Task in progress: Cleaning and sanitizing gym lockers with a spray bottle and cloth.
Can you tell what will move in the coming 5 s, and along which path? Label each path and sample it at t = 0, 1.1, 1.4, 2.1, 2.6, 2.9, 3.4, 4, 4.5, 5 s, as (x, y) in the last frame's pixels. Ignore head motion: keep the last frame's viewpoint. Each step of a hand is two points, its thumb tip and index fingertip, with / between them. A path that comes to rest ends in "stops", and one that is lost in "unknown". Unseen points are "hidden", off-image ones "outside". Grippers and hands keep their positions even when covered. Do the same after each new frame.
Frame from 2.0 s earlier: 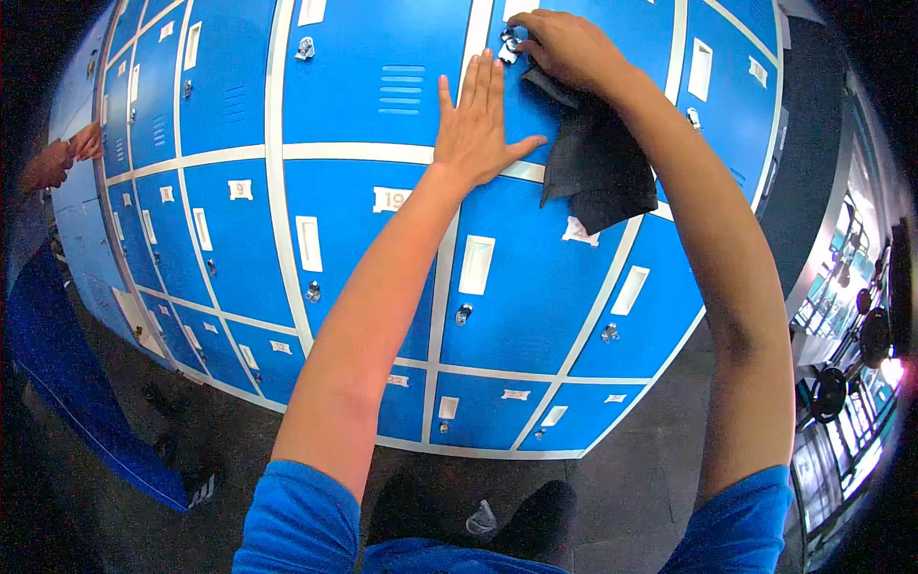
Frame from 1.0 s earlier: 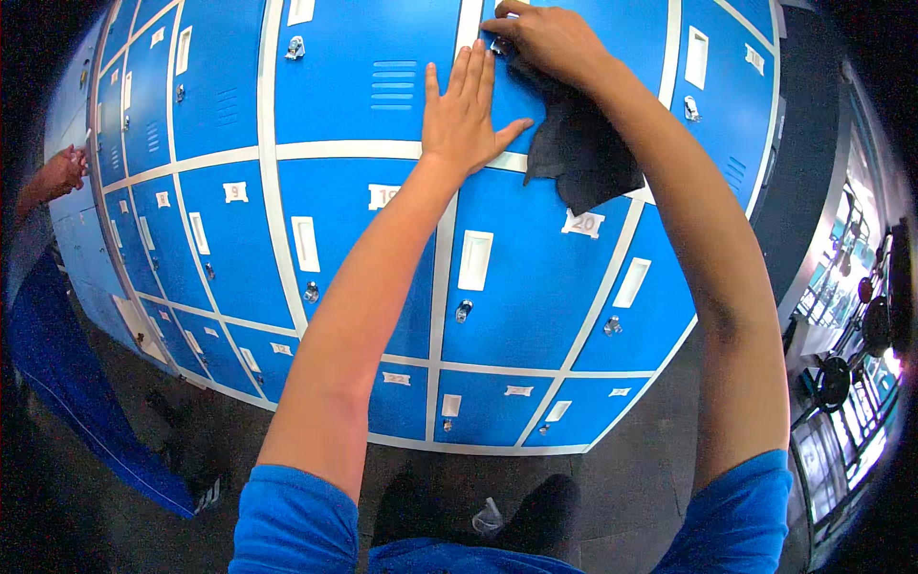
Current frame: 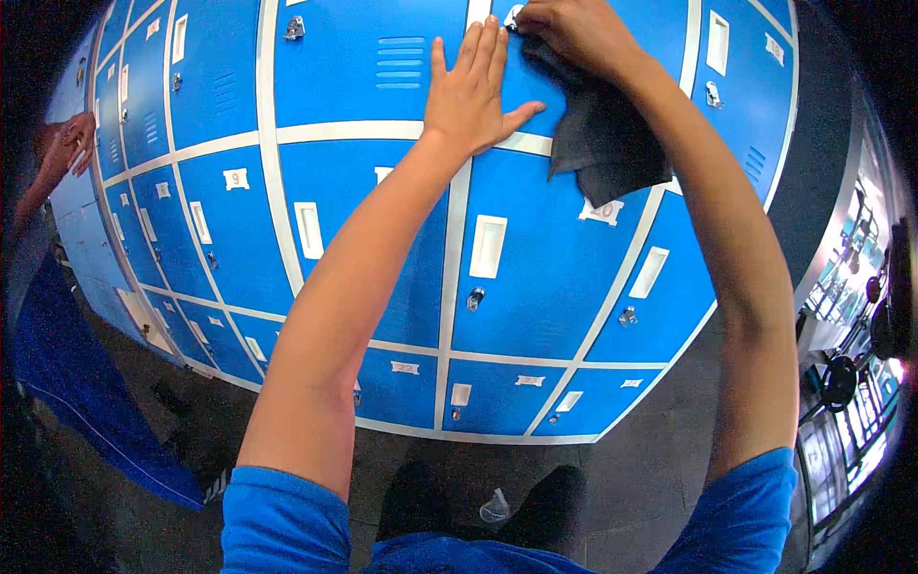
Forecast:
dark grey cloth: (605, 132) (568, 128) (551, 127) (574, 135) (592, 143) (580, 133) (595, 136) (563, 94) (615, 96) (617, 198)
left hand: (541, 104)/(503, 30) (517, 97)/(502, 27) (512, 102)/(497, 35) (530, 103)/(502, 25) unknown
right hand: (538, 28)/(529, 21) (526, 9)/(527, 5) (522, 6)/(526, 4) (527, 13)/(527, 4) (554, 18)/(560, 8) (554, 5)/outside (571, 42)/(582, 8) outside outside (603, 128)/(579, 91)

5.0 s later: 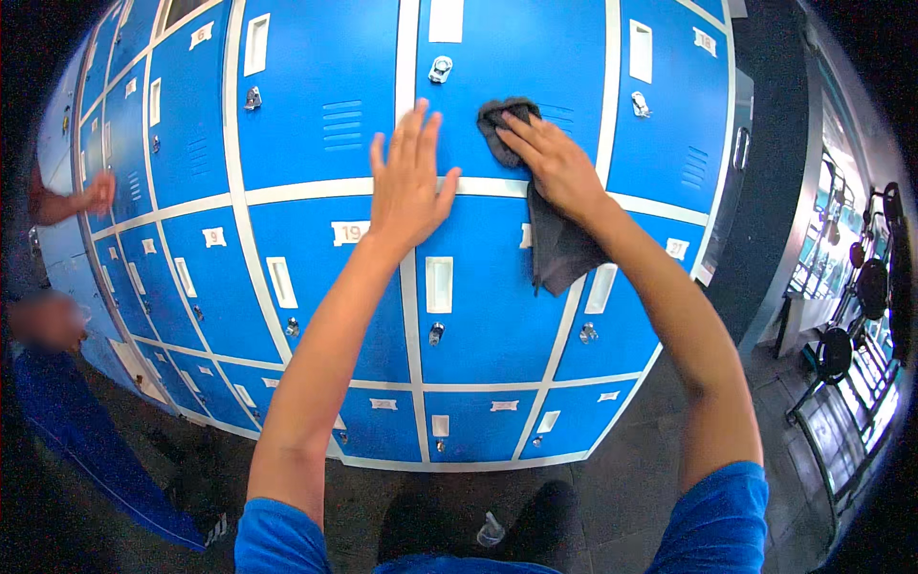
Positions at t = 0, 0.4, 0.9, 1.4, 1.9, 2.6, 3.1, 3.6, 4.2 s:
dark grey cloth: (552, 222) (538, 237) (566, 309) (526, 319) (606, 294) (482, 46) (480, 51) (483, 63) (508, 124)
left hand: (459, 167)/(434, 115) (567, 228)/(513, 180) (571, 243)/(550, 234) (569, 234)/(541, 226) (632, 302)/(622, 242) unknown
right hand: (532, 158)/(505, 127) (573, 159)/(557, 167) (626, 246)/(611, 241) (650, 308)/(655, 296) (548, 278)/(578, 257) outside (441, 66)/(439, 48) (464, 83)/(451, 61) (475, 78)/(440, 63)

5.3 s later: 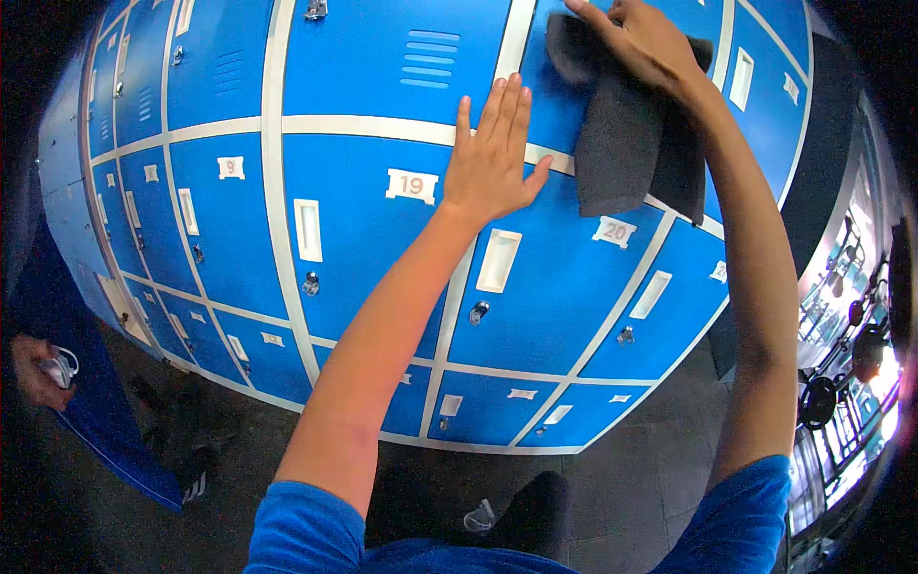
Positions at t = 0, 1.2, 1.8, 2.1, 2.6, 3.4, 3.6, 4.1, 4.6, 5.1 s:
dark grey cloth: (631, 129) (542, 119) (546, 114) (548, 116) (557, 114) (560, 133) (582, 139) (638, 108) (596, 124) (586, 116)
left hand: (547, 160)/(525, 89) (549, 177)/(546, 121) (552, 161)/(541, 114) (571, 145)/(559, 91) (565, 159)/(561, 112) (562, 183)/(558, 124) (553, 167)/(539, 109) (554, 154)/(535, 86) (549, 152)/(529, 89) (545, 105)/(534, 47)
right hand: (584, 8)/(624, 44) (549, 27)/(543, 48) (543, 24)/(543, 42) (546, 30)/(554, 43) (545, 37)/(547, 55) (546, 26)/(562, 38) (554, 32)/(558, 24) (570, 26)/(554, 17) (552, 14)/(560, 8) (567, 5)/(581, 8)

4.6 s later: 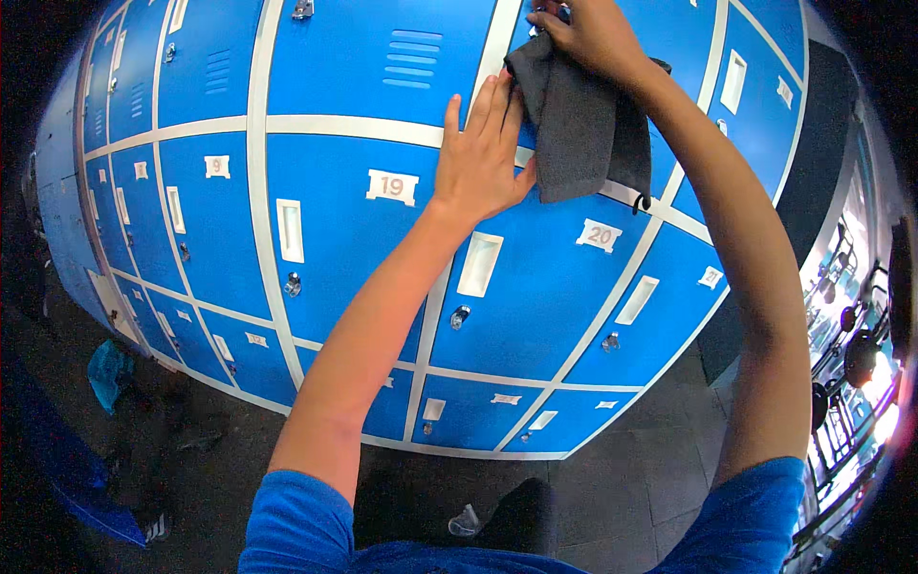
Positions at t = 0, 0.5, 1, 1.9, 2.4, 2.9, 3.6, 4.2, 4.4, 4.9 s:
dark grey cloth: (581, 126) (571, 118) (582, 119) (577, 115) (597, 110) (612, 123) (606, 140) (599, 150) (598, 152) (653, 131)
left hand: (532, 154)/(513, 90) (530, 107)/(520, 47) (534, 105)/(525, 50) (533, 106)/(527, 47) (538, 104)/(531, 46) (535, 104)/(529, 49) (534, 103)/(529, 41) (527, 107)/(527, 37) (527, 109)/(529, 36) (518, 103)/(508, 31)
right hand: (539, 14)/(547, 8) (554, 6)/(568, 9) (561, 5)/(576, 10) (555, 3)/(567, 7) (555, 7)/(558, 2) (545, 23)/(543, 15) (578, 50)/(546, 31) (557, 48)/(542, 27) (559, 51)/(545, 27) (683, 31)/(676, 70)

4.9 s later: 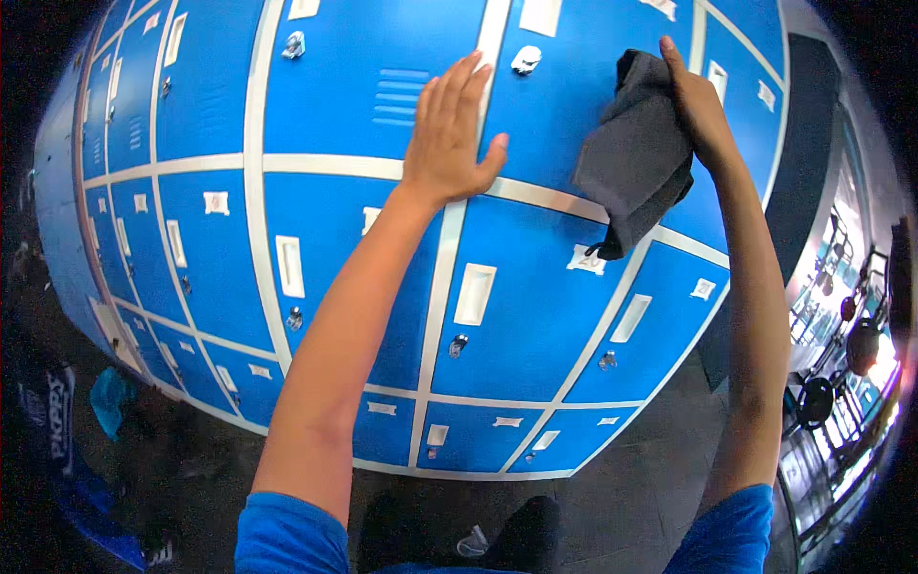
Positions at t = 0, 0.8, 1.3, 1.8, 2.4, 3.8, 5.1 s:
dark grey cloth: (635, 151) (599, 255) (420, 496) (353, 505) (451, 487) outside outside
clear spray bottle: (472, 544) (472, 544) (472, 544) (472, 544) (578, 450) (756, 121) (818, 152)
left hand: (501, 136)/(488, 65) (482, 391)/(468, 353) (432, 495)/(415, 472) (371, 499)/(353, 486) (460, 506)/(448, 480) outside outside
right hand: (659, 47)/(655, 87) (635, 185)/(642, 192) (502, 483)/(511, 467) (461, 525)/(469, 503) (563, 463)/(579, 448) (677, 118)/(668, 119) (755, 153)/(749, 163)

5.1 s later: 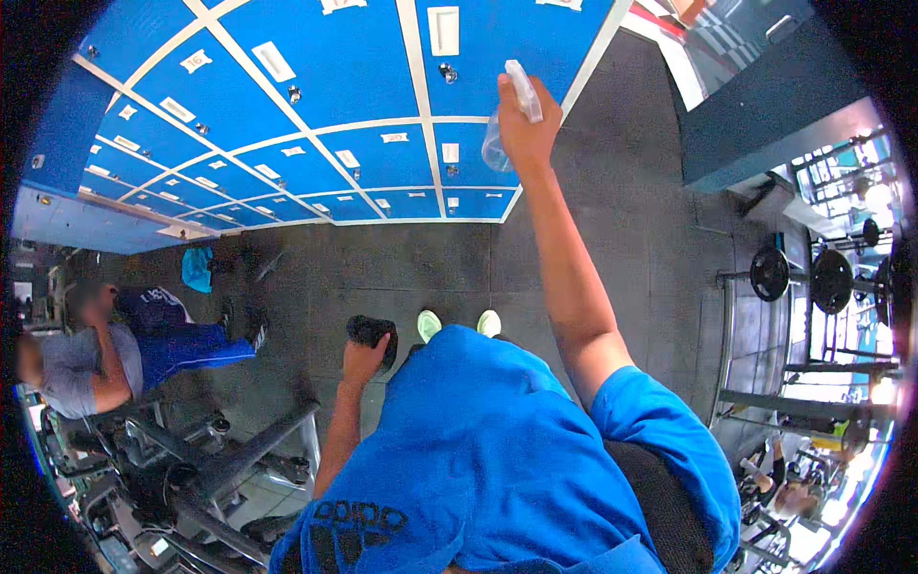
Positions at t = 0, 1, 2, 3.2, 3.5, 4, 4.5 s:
dark grey cloth: (372, 336) (401, 346) (408, 353) (489, 175) (442, 192) (401, 215) (536, 164)
clear spray bottle: (508, 126) (560, 176) (537, 168) (575, 106) hidden hidden hidden
left hand: (391, 336)/(379, 331) (418, 346)/(401, 340) (426, 353)/(406, 348) (540, 200)/(515, 143) (466, 177)/(457, 162) (423, 207)/(420, 213) (560, 144)/(552, 134)
right hand: (502, 80)/(507, 80) (548, 140)/(552, 152) (523, 129)/(527, 131) (546, 146)/(563, 85) unknown

